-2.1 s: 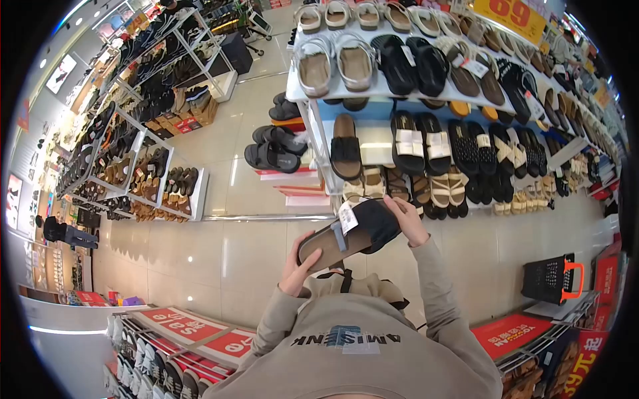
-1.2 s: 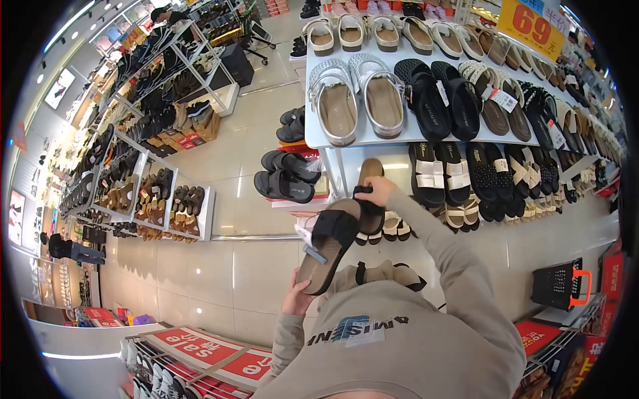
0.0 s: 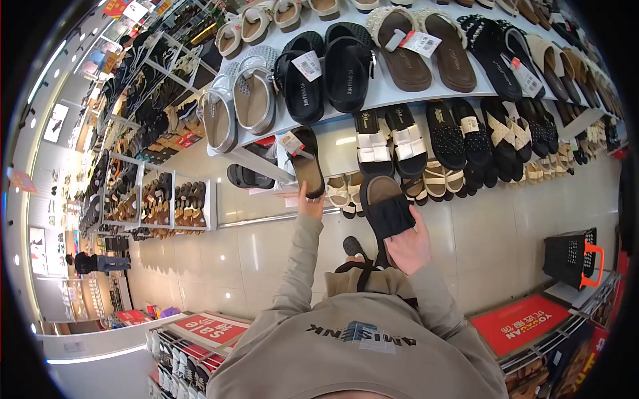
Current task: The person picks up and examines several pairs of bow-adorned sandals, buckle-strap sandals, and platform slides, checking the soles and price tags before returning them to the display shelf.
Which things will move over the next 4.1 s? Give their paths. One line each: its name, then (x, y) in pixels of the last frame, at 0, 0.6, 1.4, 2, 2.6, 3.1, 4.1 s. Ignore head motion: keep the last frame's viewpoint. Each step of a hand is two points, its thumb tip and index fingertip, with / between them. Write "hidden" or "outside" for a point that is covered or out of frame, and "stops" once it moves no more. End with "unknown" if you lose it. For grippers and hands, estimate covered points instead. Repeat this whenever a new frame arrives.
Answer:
black bow sandal with brown footbed: (387, 214) (355, 216) (340, 208) (350, 233) (326, 186) (313, 166) (320, 157)
black sandal with cream buckle straps: (372, 146) (372, 146) (372, 146) (372, 146) (372, 146) (375, 157) (385, 157)
left hand: (308, 184)/(307, 180) (312, 193)/(306, 190) (364, 255)/(350, 226) (344, 280)/(349, 247) (330, 232)/(339, 208) (332, 191)/(343, 185) (311, 187)/(321, 188)
right hand: (416, 208)/(397, 200) (390, 204)/(373, 200) (370, 194)/(349, 196) (365, 189)/(368, 190) (365, 171)/(350, 185) (378, 163)/(370, 173) (392, 178)/(382, 186)

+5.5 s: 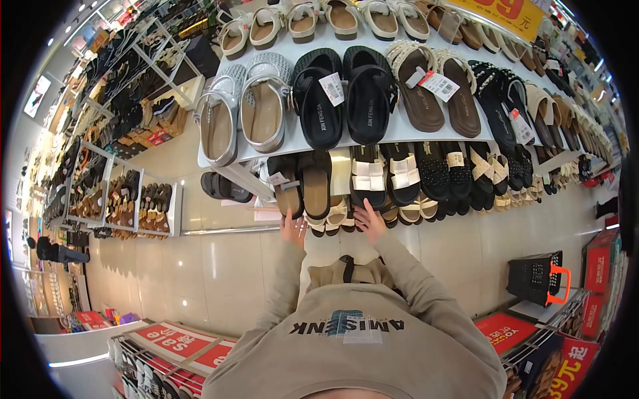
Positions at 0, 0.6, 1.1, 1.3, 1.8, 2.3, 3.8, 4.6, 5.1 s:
black sandal with cream buckle straps: (367, 177) (372, 220) (365, 225) (356, 220) (357, 216) (356, 206) (390, 170) stops
black sandal with cream buckle straps: (402, 173) (402, 173) (402, 173) (402, 173) (402, 173) (403, 171) (477, 220) (481, 222) (472, 226)
left hand: (292, 212)/(289, 212) (320, 209)/(326, 195) (339, 251)/(343, 235) (340, 247)/(338, 233) (341, 236)/(353, 235) (350, 222)/(354, 219) (430, 248)/(433, 236) (438, 254)/(438, 244) (428, 258)/(429, 247)
right hand: (368, 200)/(363, 206) (412, 245)/(404, 234) (393, 175)/(390, 178) (381, 167)/(385, 179) (388, 168)/(373, 185) (405, 193)/(400, 200) (496, 201)/(471, 215) (493, 238)/(489, 229) (492, 241)/(488, 231)

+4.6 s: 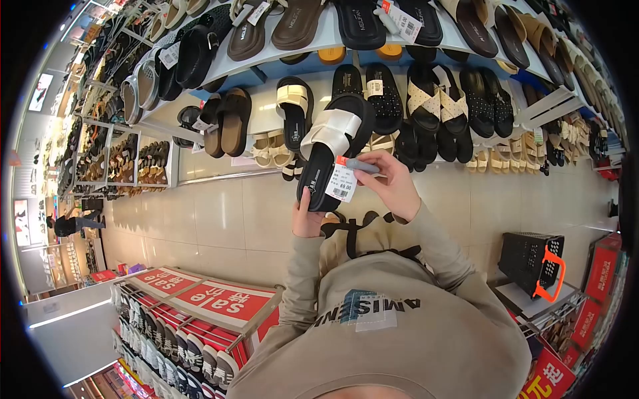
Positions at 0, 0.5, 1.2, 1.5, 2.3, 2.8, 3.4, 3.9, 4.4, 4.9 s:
black sandal with cream buckle straps: (333, 150) (310, 159) (257, 178) (225, 164) (238, 125) (253, 116) (262, 113) (270, 111) stops
black studded platform slide: (346, 84) (346, 84) (346, 84) (346, 84) (346, 84) (346, 84) (346, 84) (346, 84) (350, 99) (345, 144)
left hand: (305, 189)/(318, 180) (300, 193)/(312, 183) (269, 213)/(275, 199) (249, 200)/(246, 188) (250, 154)/(247, 147) (266, 132)/(260, 122) (269, 136)/(262, 126) (312, 183)/(316, 185) (353, 126)/(350, 128) (326, 188)/(326, 179)
right hand: (361, 174)/(361, 161) (350, 176)/(348, 162) (303, 140)/(310, 131) (263, 128)/(273, 125) (300, 139)/(308, 149) (299, 139)/(305, 151) (299, 133)/(310, 141) (351, 182)/(348, 188) (408, 198)/(403, 196) (418, 163)/(403, 167)

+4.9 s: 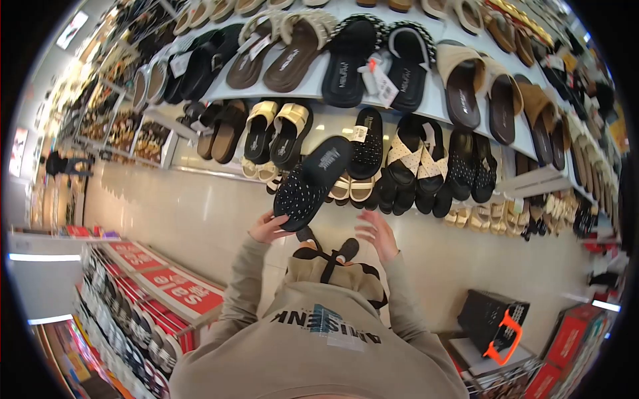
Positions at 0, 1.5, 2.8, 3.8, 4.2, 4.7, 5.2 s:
black studded platform slide: (312, 184) (367, 193) (370, 185) (368, 141) stops
black studded platform slide: (365, 143) (365, 143) (299, 192) (325, 167) (338, 179) (326, 196) (333, 197)
left hand: (287, 218)/(291, 209) (352, 150)/(359, 149) (277, 198)/(285, 195) (308, 192)/(303, 179) (322, 202)/(319, 188) (299, 199)/(301, 193) (310, 168)/(308, 152)
right hand: (376, 215)/(364, 215) (392, 209)/(384, 209) (385, 199)/(383, 199) (397, 178)/(380, 173) (396, 173)/(384, 166) (379, 182)/(381, 179) (380, 212)/(369, 214)

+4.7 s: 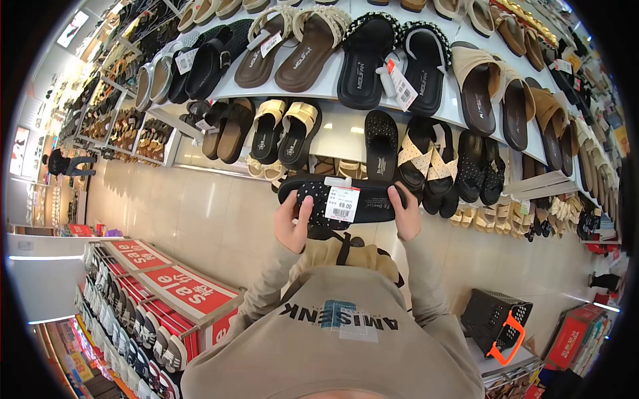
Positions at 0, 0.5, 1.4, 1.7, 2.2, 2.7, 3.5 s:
black studded platform slide: (339, 199) (346, 200) (338, 150) (340, 142) (343, 138) stops
cream cross-strap platform slide: (414, 155) (414, 155) (414, 155) (414, 155) (414, 155) (414, 155) (419, 176)
left hand: (312, 203)/(313, 197) (323, 170)/(320, 154) (254, 187)/(270, 192) (256, 173)/(272, 178) (307, 198)/(319, 202) (390, 200)/(394, 199) (410, 181)/(408, 176)
right hand: (393, 186)/(394, 182) (392, 215)/(380, 217) (352, 173)/(344, 173) (355, 161)/(343, 158) (373, 176)/(390, 185) (411, 235)/(411, 231) (460, 245)/(451, 241)

